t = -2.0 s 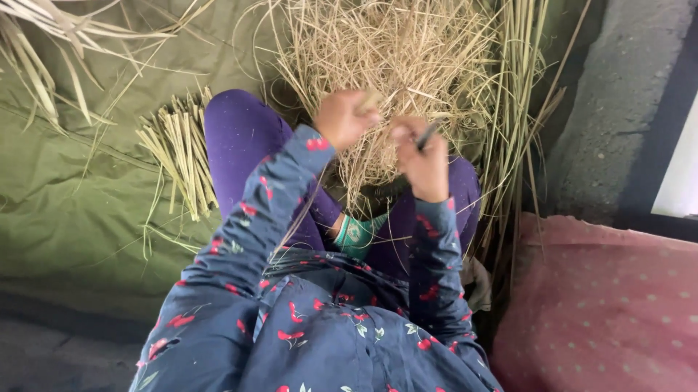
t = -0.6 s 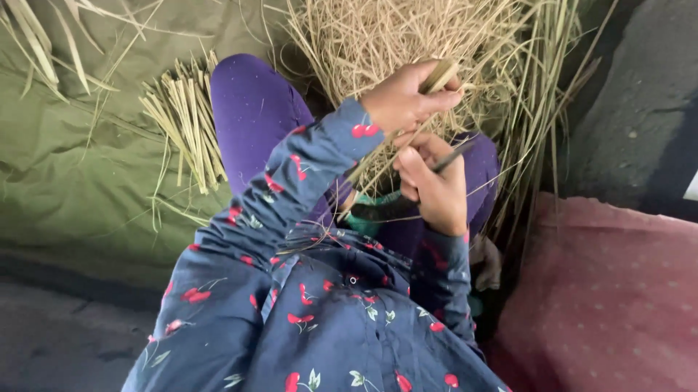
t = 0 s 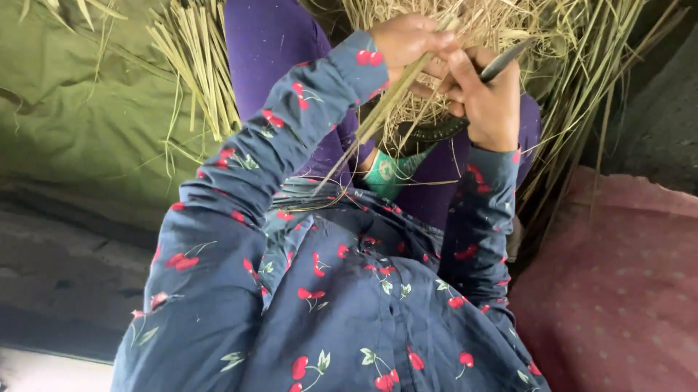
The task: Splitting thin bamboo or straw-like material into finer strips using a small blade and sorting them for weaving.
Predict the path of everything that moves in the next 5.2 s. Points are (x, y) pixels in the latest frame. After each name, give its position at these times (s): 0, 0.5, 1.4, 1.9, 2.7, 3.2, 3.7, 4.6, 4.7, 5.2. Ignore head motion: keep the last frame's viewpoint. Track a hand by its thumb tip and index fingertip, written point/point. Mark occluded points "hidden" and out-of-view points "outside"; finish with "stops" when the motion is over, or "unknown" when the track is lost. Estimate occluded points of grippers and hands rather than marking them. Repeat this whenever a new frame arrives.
small knife with curved black handle: (473, 89) (457, 93) (396, 140) (473, 91) (457, 124) (444, 170) (375, 178) (393, 147) (396, 138) (460, 111)
bundle of short cut strips: (404, 83) (419, 73) (358, 66) (385, 63) (391, 62) (287, 11) (168, 25) hidden hidden hidden
long thin straw strip: (420, 71) (440, 62) (436, 38) (536, 75) (538, 94) (504, 133) (428, 133) (458, 83) (458, 79) (580, 80)
left hand: (450, 35)/(449, 53) (455, 21)/(459, 30) (419, 46)/(428, 31) (441, 74)/(461, 52) (451, 98)/(448, 94) outside (191, 33)/outside (461, 75)/(466, 70) (454, 74)/(459, 72) (425, 104)/(435, 101)
right hand: (453, 57)/(448, 65) (433, 64)/(436, 65) (400, 139)/(406, 125) (498, 75)/(464, 94) (463, 118)/(436, 148) (430, 169)/(419, 193) (352, 171)/(359, 175) (375, 144)/(392, 146) (379, 144)/(400, 143) (481, 89)/(452, 139)

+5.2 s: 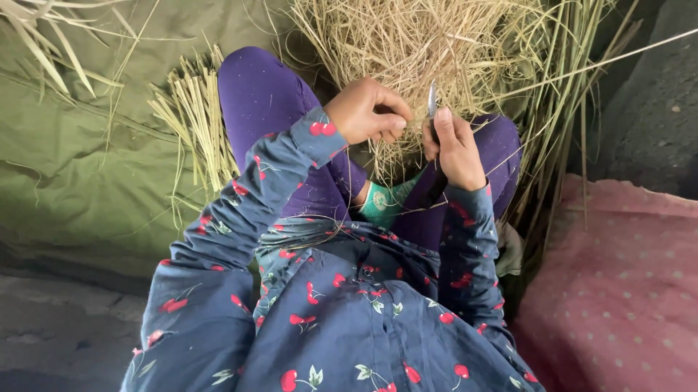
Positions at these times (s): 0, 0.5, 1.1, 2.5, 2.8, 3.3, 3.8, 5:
small knife with curved black handle: (433, 128) (444, 148) (405, 195) (412, 171) (435, 121) (437, 126) (434, 143) (414, 168)
long thin straw strip: (534, 85) (481, 108) (414, 136) (414, 59) (439, 76) (490, 88) (418, 124) hidden
small bundle of short cut strips: hidden hidden hidden hidden hidden (331, 103) (351, 106) (347, 109)
left hand: (401, 127)/(409, 123) (411, 118)/(424, 116) (363, 56)/(373, 57) (402, 70)/(415, 57) (392, 100)/(403, 85) (381, 101)/(394, 90) (392, 110)/(404, 111) (352, 84)/(354, 82)
right hand: (448, 106)/(432, 154) (449, 134)/(434, 162) (397, 187)/(409, 207) (380, 164)/(393, 151) (434, 126)/(421, 115) (443, 109)/(426, 134) (449, 112)/(428, 156) (400, 183)/(423, 163)

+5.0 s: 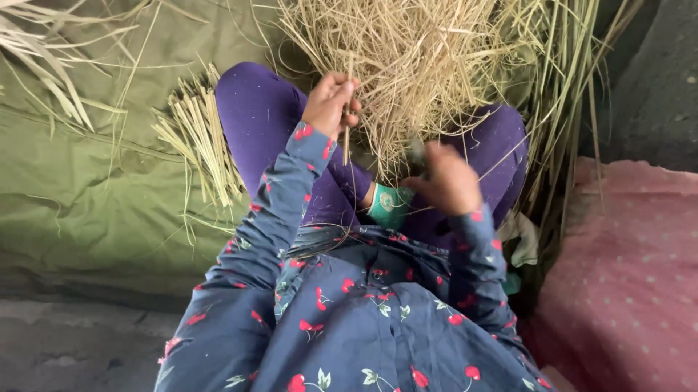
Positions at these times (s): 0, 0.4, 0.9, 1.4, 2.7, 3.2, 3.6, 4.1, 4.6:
small knife with curved black handle: (421, 166) (451, 159) (417, 214) (522, 224) (455, 228) (453, 215) (498, 203) (374, 113) (286, 100)
small bundle of short cut strips: (348, 111) (350, 126) (361, 93) (407, 109) hidden hidden hidden hidden hidden
long thin straw strip: hidden hidden hidden (416, 100) (381, 84) (364, 77) (375, 78) (401, 81) (257, 38)
left hand: (351, 85)/(353, 83) (349, 109)/(353, 105) (380, 92)/(374, 84) (431, 123)/(425, 127) outside unknown
right hand: (407, 181)/(429, 159) (435, 162)/(442, 151) (403, 214)/(400, 205) (496, 219)/(498, 206) (440, 228)/(434, 229) (438, 218)/(437, 220) (463, 198)/(484, 194) (379, 98)/(363, 117) (251, 23)/(247, 70)

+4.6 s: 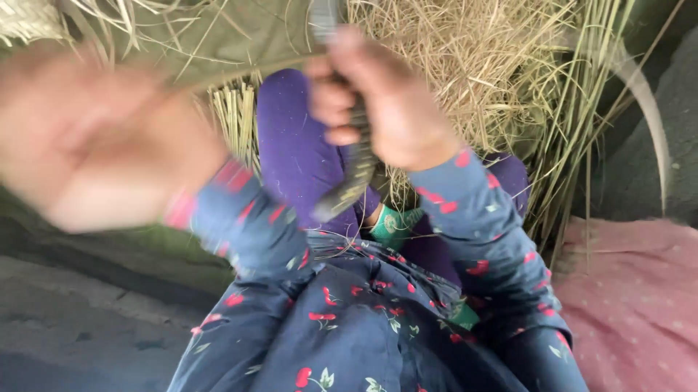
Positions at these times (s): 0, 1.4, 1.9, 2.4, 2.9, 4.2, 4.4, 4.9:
small knife with curved black handle: (353, 109) (387, 102) (401, 183) (378, 230) (436, 154) (433, 197) (437, 225) (427, 222)
small bundle of short cut strips: hidden hidden (391, 122) (373, 109) hidden (372, 154) (327, 105) (389, 134)
long thin straw strip: (338, 52) (442, 66) (392, 105) (380, 79) (461, 118) (420, 150) (419, 163) (420, 143)
left hand: (38, 109)/(66, 97) (258, 43)/(272, 75) (391, 72)/(410, 82) (380, 65)/(388, 77) (404, 153)/(394, 168) (405, 165)/(404, 162) (366, 126)/(374, 132) (418, 129)/(415, 135)
right hand: (344, 39)/(322, 78) (400, 71)/(380, 110) (401, 155)/(394, 182) (370, 221)/(376, 239) (455, 127)/(426, 161) (439, 166)/(431, 208) (434, 204)/(439, 235) (448, 185)/(433, 232)

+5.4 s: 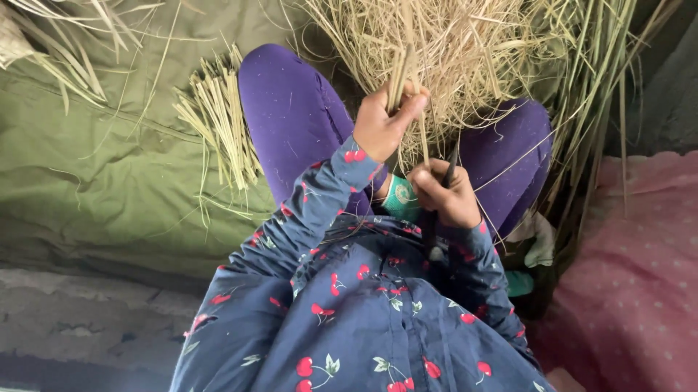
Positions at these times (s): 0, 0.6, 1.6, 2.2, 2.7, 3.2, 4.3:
small knife with curved black handle: (443, 187) (436, 193) (462, 126) (447, 133) (444, 173) (436, 202) (457, 154)
small bundle of short cut strips: (397, 93) (403, 110) (377, 135) (364, 123) (393, 129) (430, 94) (354, 76)
long thin straw strip: (418, 93) (419, 84) (512, 97) (515, 105) (440, 96) (477, 126) hidden
left hand: (422, 102)/(421, 98) (415, 79)/(427, 87) (406, 128)/(410, 115) (389, 111)/(408, 100) (406, 118)/(420, 123) (454, 101)/(451, 111) (374, 77)/(375, 83)
right hand: (420, 177)/(413, 178) (399, 187)/(418, 158) (466, 113)/(445, 116) (470, 107)/(451, 148) (457, 148)/(440, 191) (417, 190)/(419, 201) (436, 146)/(437, 131)

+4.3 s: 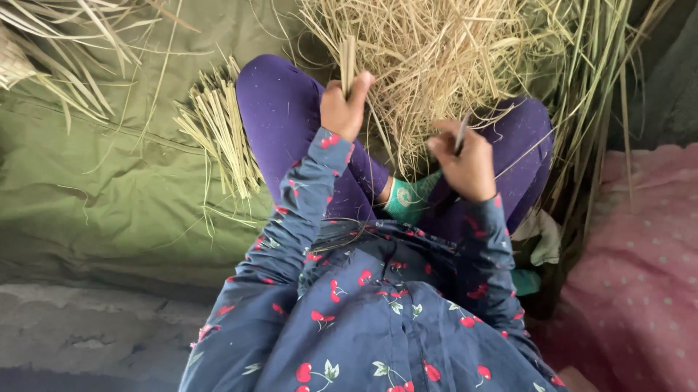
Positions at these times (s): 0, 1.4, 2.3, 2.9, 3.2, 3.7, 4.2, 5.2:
small knife with curved black handle: (456, 150) (406, 137) (424, 146) (470, 93) (517, 100) (500, 135) (464, 148) (428, 160)
small bundle of short cut strips: (348, 78) (355, 101) (348, 89) (362, 100) (363, 96) (373, 85) (390, 65) (317, 65)
tangled heap of straw shavings: (420, 54) (423, 53) (427, 50) (422, 47) (428, 51) (430, 46) (436, 43) (430, 20)
left hand: (367, 78)/(369, 84) (382, 108)/(374, 100) (371, 94)/(365, 95) (385, 109)/(375, 88) (389, 112)/(383, 103) (396, 110)/(354, 56) (430, 71)/(426, 76) (316, 45)/(328, 46)
right hand: (434, 143)/(434, 128) (391, 140)/(396, 123) (397, 140)/(404, 118) (464, 73)/(479, 65) (504, 87)/(514, 77) (493, 105)/(498, 100) (454, 115)/(459, 108) (401, 159)/(407, 143)

